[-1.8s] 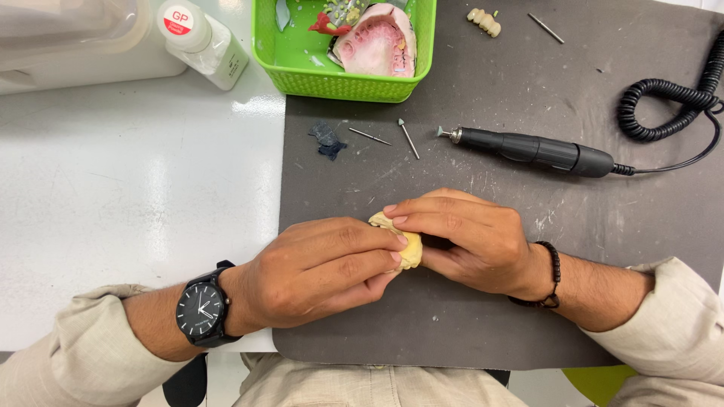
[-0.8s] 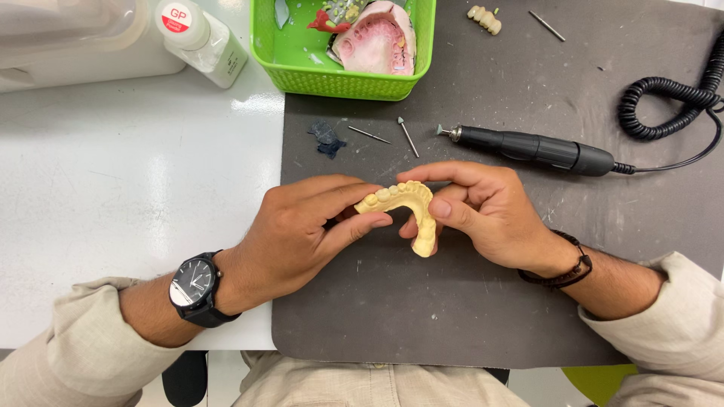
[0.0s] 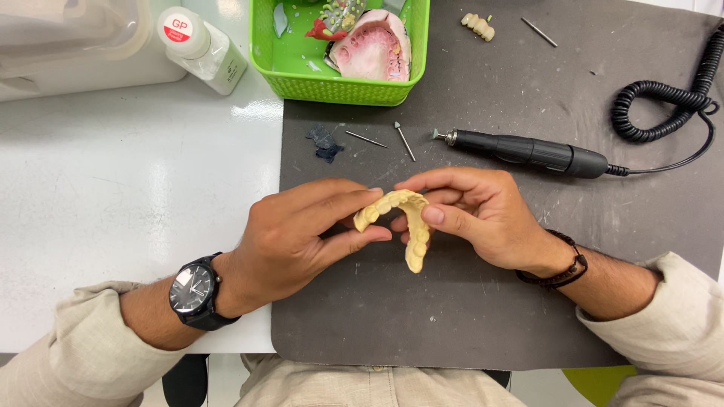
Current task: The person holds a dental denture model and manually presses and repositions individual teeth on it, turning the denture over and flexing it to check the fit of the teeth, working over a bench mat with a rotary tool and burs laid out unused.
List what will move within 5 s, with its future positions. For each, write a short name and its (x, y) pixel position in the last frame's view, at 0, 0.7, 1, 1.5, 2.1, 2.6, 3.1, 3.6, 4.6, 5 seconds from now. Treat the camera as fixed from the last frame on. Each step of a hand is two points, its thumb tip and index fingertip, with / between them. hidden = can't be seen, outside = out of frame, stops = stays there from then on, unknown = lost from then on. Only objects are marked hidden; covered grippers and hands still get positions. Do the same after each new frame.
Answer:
yellow dental arch model: (408, 207) (407, 205) (410, 208) (407, 214) (415, 214) (415, 210) (406, 217) (400, 219) (405, 214) (386, 218)
left hand: (381, 239)/(377, 192) (379, 228)/(379, 186) (380, 232)/(379, 197) (381, 236)/(377, 207) (382, 239)/(371, 211) (383, 242)/(370, 213) (372, 226)/(379, 198) (366, 228)/(379, 198) (376, 224)/(379, 193) (385, 237)/(385, 192)
right hand: (430, 211)/(403, 187) (430, 205)/(402, 176) (440, 198)/(406, 188) (433, 202)/(408, 195) (441, 204)/(412, 193) (445, 193)/(413, 193) (432, 232)/(411, 199) (430, 239)/(411, 203) (432, 225)/(411, 193) (421, 236)/(410, 200)

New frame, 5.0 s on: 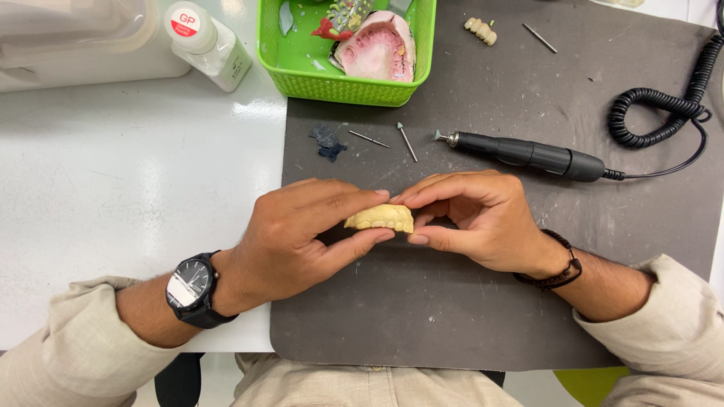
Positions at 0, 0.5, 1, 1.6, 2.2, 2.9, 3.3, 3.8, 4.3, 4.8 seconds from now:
yellow dental arch model: (385, 218) (396, 226) (397, 227) (401, 215) (408, 207) (399, 233) (399, 232) (411, 204) (396, 217) (393, 216)
left hand: (383, 238)/(385, 192) (382, 247)/(392, 217) (378, 247)/(392, 211) (377, 238)/(393, 200) (375, 221)/(378, 186) (384, 258)/(399, 226) (385, 259)/(400, 226) (391, 255)/(378, 187) (374, 245)/(389, 217) (374, 236)/(382, 214)
right hand: (419, 237)/(408, 201) (414, 240)/(396, 202) (414, 243)/(400, 206) (415, 228)/(407, 190) (424, 241)/(406, 185) (405, 235)/(395, 209) (403, 234)/(394, 208) (404, 234)/(412, 199) (423, 217)/(411, 186) (420, 226)/(415, 198)

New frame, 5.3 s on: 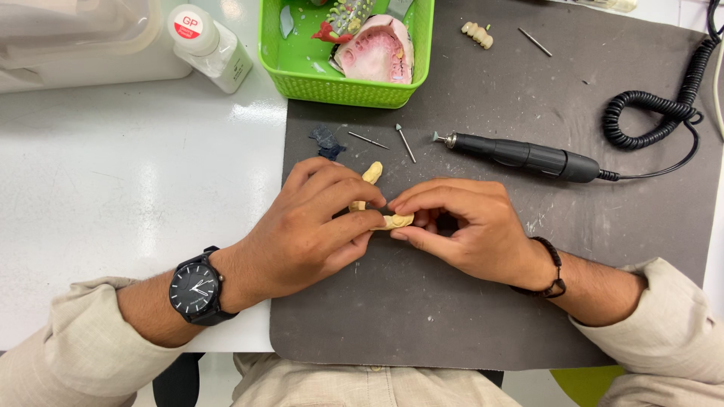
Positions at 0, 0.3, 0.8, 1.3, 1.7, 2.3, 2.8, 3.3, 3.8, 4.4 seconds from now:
yellow dental arch model: (387, 219) (378, 219) (387, 233) (378, 232) (382, 234) (381, 233) (380, 233) (380, 234) (386, 234) (390, 237)
left hand: (367, 237)/(380, 222) (362, 237)/(365, 220) (369, 255)/(378, 236) (371, 258)/(379, 241) (371, 255)/(373, 240) (370, 259)/(372, 243) (362, 261)/(375, 248) (372, 265)/(377, 255) (371, 259)/(379, 243) (374, 258)/(385, 246)
right hand: (401, 235)/(402, 210) (404, 230)/(401, 211) (398, 246)/(395, 231) (396, 249)/(392, 231) (392, 249)/(390, 232) (391, 251)/(393, 236) (394, 254)/(395, 239) (397, 258)/(399, 242) (397, 251)/(398, 236) (399, 251)/(402, 237)

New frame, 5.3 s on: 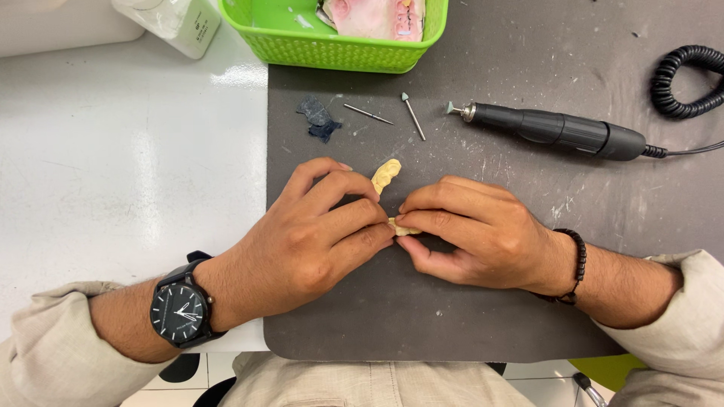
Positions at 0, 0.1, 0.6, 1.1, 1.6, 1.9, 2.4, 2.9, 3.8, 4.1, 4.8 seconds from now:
right hand: (403, 237)/(403, 221) (404, 236)/(404, 223) (403, 237)/(403, 221) (405, 239)/(408, 225) (397, 240)/(402, 227) (399, 238)/(403, 225) (412, 239)/(412, 222) (411, 239)/(415, 224) (404, 241)/(408, 228) (410, 249)/(412, 229) (416, 243)/(417, 225)

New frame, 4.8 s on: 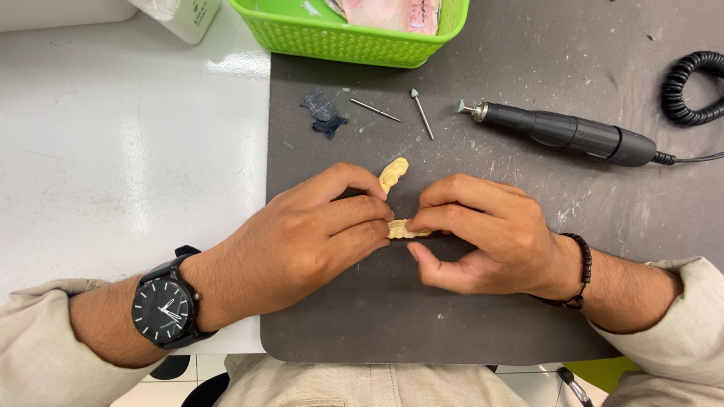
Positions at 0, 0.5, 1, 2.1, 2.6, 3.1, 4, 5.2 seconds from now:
yellow dental arch model: (396, 225) (389, 222) (388, 188) (419, 95) (380, 154) (378, 206) (376, 207) (382, 210)
left hand: (377, 252)/(380, 234) (377, 244)/(382, 227) (371, 207)/(382, 185) (393, 110)/(410, 73) (365, 162)/(375, 151) (366, 228)/(363, 209) (368, 232)/(365, 218) (370, 234)/(370, 214)
right hand: (414, 242)/(417, 224) (397, 233)/(403, 220) (398, 201)/(397, 180) (424, 119)/(441, 79) (393, 169)/(394, 145) (394, 221)/(393, 204) (384, 220)/(384, 207) (393, 222)/(395, 209)

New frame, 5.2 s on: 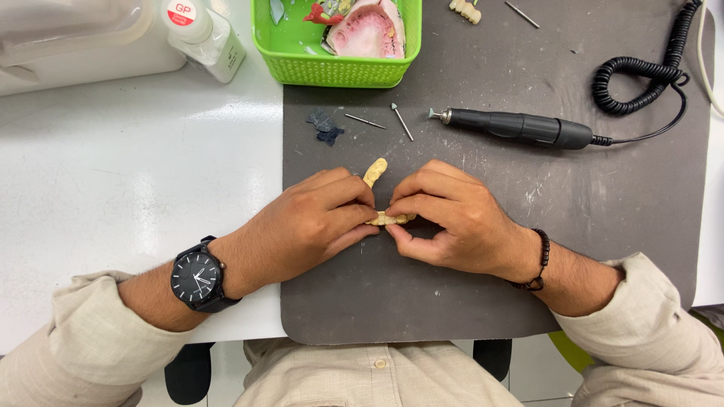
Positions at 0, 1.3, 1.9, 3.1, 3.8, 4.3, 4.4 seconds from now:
left hand: (372, 239)/(371, 220) (373, 239)/(369, 221) (372, 238)/(372, 220) (371, 240)/(374, 218) (376, 229)/(379, 201) (375, 242)/(385, 209) (376, 245)/(386, 212)
right hand: (393, 229)/(393, 215) (417, 232)/(400, 223) (419, 229)/(399, 221) (394, 224)/(396, 214) (398, 222)/(395, 191) (399, 237)/(402, 194) (399, 241)/(403, 197)

